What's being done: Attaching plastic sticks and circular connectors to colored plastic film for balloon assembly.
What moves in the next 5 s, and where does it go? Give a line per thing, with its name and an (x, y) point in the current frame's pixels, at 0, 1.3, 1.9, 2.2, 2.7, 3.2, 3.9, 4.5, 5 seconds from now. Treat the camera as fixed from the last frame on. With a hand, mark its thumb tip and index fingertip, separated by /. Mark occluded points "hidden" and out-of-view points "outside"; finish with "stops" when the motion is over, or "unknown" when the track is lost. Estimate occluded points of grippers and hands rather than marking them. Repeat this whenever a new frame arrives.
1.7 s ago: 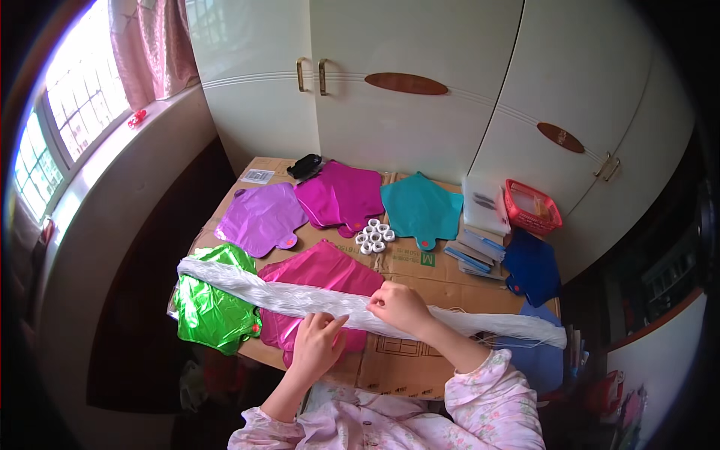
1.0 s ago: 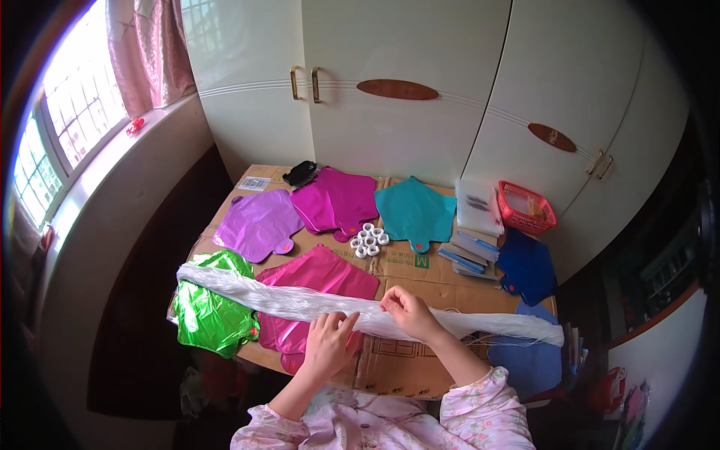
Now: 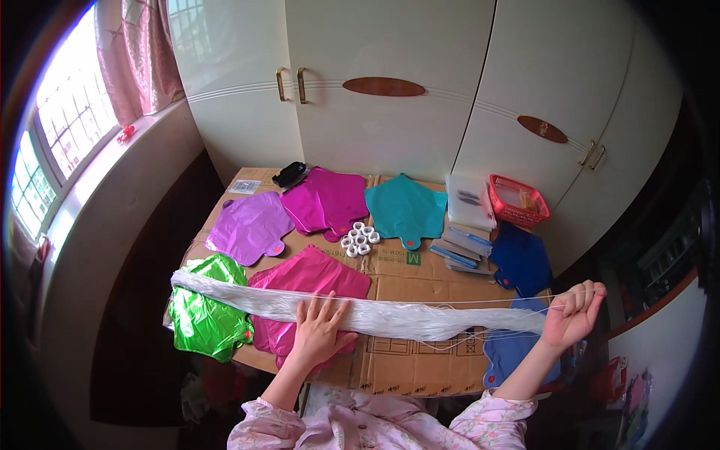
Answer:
white ribbon strand: (472, 300) (325, 349) (330, 359) (330, 360) (314, 351) (313, 340) (252, 405) (369, 362) (370, 368)
left hand: (355, 333)/(346, 301) (243, 333)/(251, 328) (308, 365)/(316, 360) (320, 367)/(324, 365) (286, 354)/(296, 362) (153, 348)/(152, 345) (162, 347)/(165, 343) (266, 366)/(256, 371) (258, 379)/(271, 388)
right hand: (602, 295)/(597, 299) (376, 366)/(372, 364) (353, 371)/(356, 367) (349, 372)/(350, 368) (345, 355)/(343, 349) (436, 320)/(435, 319) (288, 387)/(280, 385) (482, 331)/(479, 334) (466, 338)/(462, 336)

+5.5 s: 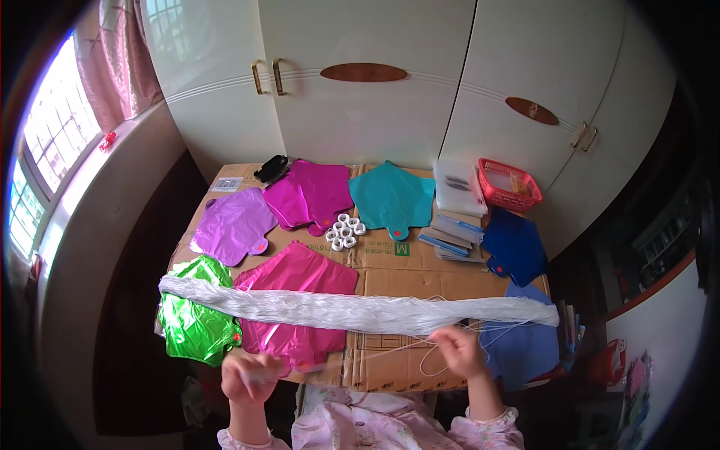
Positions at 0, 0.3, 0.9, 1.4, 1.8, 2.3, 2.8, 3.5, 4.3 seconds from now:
white ribbon strand: (343, 361) (369, 373) (319, 370) (348, 341) (370, 343) (381, 385) (360, 364) (360, 355) (365, 377)
left hand: (228, 368)/(250, 389) (309, 364)/(302, 375) (309, 379)/(324, 378) (332, 338)/(350, 343) (362, 344)/(375, 347) (372, 379)/(370, 384) (357, 374)/(365, 366) (356, 363)/(367, 358) (360, 380)/(370, 373)
right hand: (431, 342)/(430, 342) (464, 359)/(455, 361) (420, 362)/(416, 362) (399, 376)/(395, 376) (390, 376)/(386, 375) (392, 381)/(396, 378) (378, 371)/(381, 369) (367, 377)/(368, 375) (375, 360)/(373, 356)

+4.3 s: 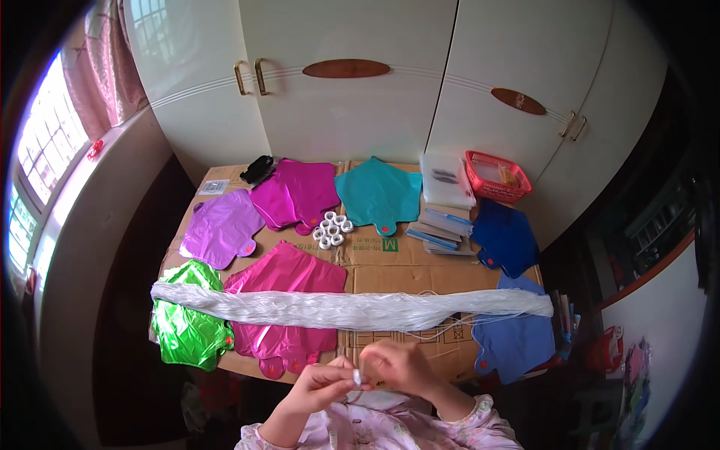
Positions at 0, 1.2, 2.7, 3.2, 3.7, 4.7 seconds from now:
white ribbon strand: (358, 377) (350, 352) (363, 374) (354, 305) (349, 238) (346, 237)
left hand: (354, 380)/(363, 372) (348, 366)/(358, 347) (361, 381)/(351, 367) (334, 335)/(316, 326) (313, 353)/(305, 351) (355, 333)/(349, 309)
right hand: (367, 359)/(365, 355) (361, 361)/(362, 356) (366, 377)/(359, 365) (361, 307)/(363, 303) (351, 242)/(351, 240) (369, 293)/(369, 293)

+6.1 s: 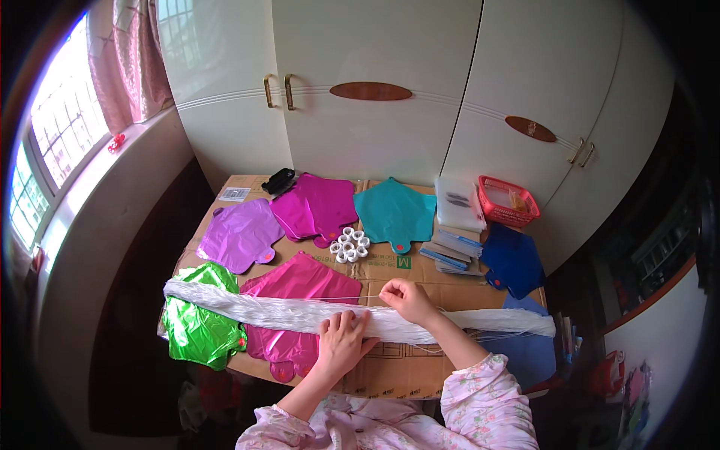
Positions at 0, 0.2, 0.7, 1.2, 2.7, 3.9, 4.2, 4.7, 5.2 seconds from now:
white ribbon strand: (366, 297) (372, 299) (441, 299) (497, 303) (326, 362) (328, 361) (328, 374) (324, 353) (324, 351)
left hand: (376, 339)/(367, 312) (376, 339)/(366, 312) (377, 339)/(366, 309) (378, 338)/(365, 308) (302, 364)/(311, 367) (303, 366)/(317, 369) (314, 382)/(321, 384) (322, 368)/(328, 348) (325, 365)/(328, 351)
right hand: (380, 294)/(381, 296) (388, 296)/(387, 299) (497, 295)/(491, 300) (598, 291)/(594, 293) (337, 360)/(331, 340) (351, 378)/(355, 374) (358, 363)/(362, 359) (347, 378)/(351, 373) (342, 371)/(346, 368)

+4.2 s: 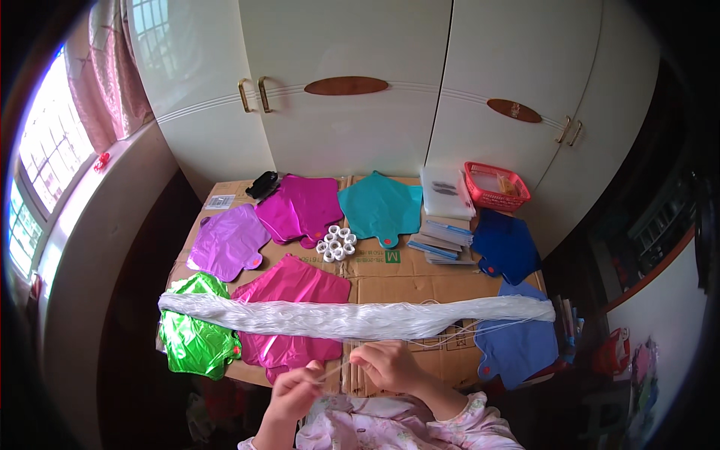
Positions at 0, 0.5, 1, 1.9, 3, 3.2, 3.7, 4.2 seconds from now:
white ribbon strand: (323, 376) (317, 354) (317, 353) (341, 396) (342, 395) (332, 366) (352, 391) (342, 368)
left hand: (308, 385)/(316, 386) (317, 370)/(321, 349) (320, 367)/(321, 353) (336, 395)/(332, 401) (333, 396)/(345, 393) (327, 367)/(334, 369) (341, 390)/(348, 386) (341, 381)/(349, 374)
right hand: (353, 363)/(356, 359) (343, 378)/(347, 373) (337, 372)/(341, 369) (353, 382)/(358, 377) (356, 381)/(359, 378) (356, 393)/(355, 388) (361, 380)/(358, 373) (357, 387)/(357, 385)

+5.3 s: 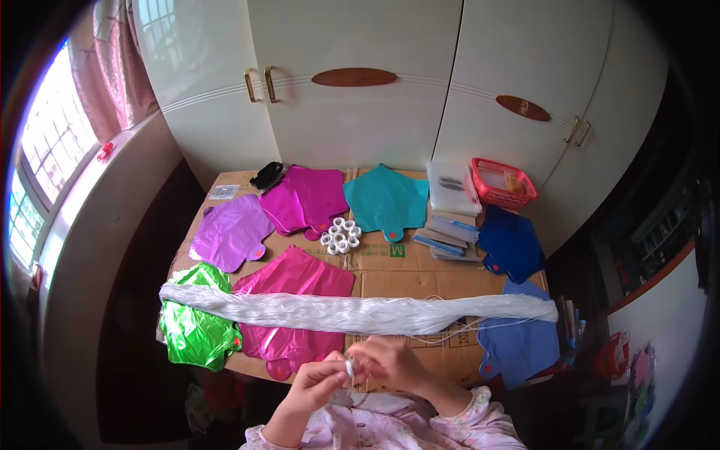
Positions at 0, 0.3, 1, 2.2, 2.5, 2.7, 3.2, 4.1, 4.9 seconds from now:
white ribbon strand: (350, 367) (355, 365) (341, 348) (346, 342) (343, 346) (352, 361) (350, 375) (339, 221) (344, 222)
left hand: (348, 374)/(360, 365) (349, 373)/(357, 364) (345, 355)/(349, 351) (346, 353)/(352, 338) (342, 354)/(351, 344) (346, 368)/(357, 364) (350, 380)/(342, 370) (314, 353)/(309, 350) (315, 353)/(310, 349)
right hand: (356, 359)/(353, 352) (359, 353)/(356, 349) (360, 375)/(354, 369) (354, 354)/(346, 351) (363, 358)/(355, 348) (363, 364)/(347, 349) (358, 373)/(355, 371) (348, 222)/(345, 223) (366, 230)/(362, 226)

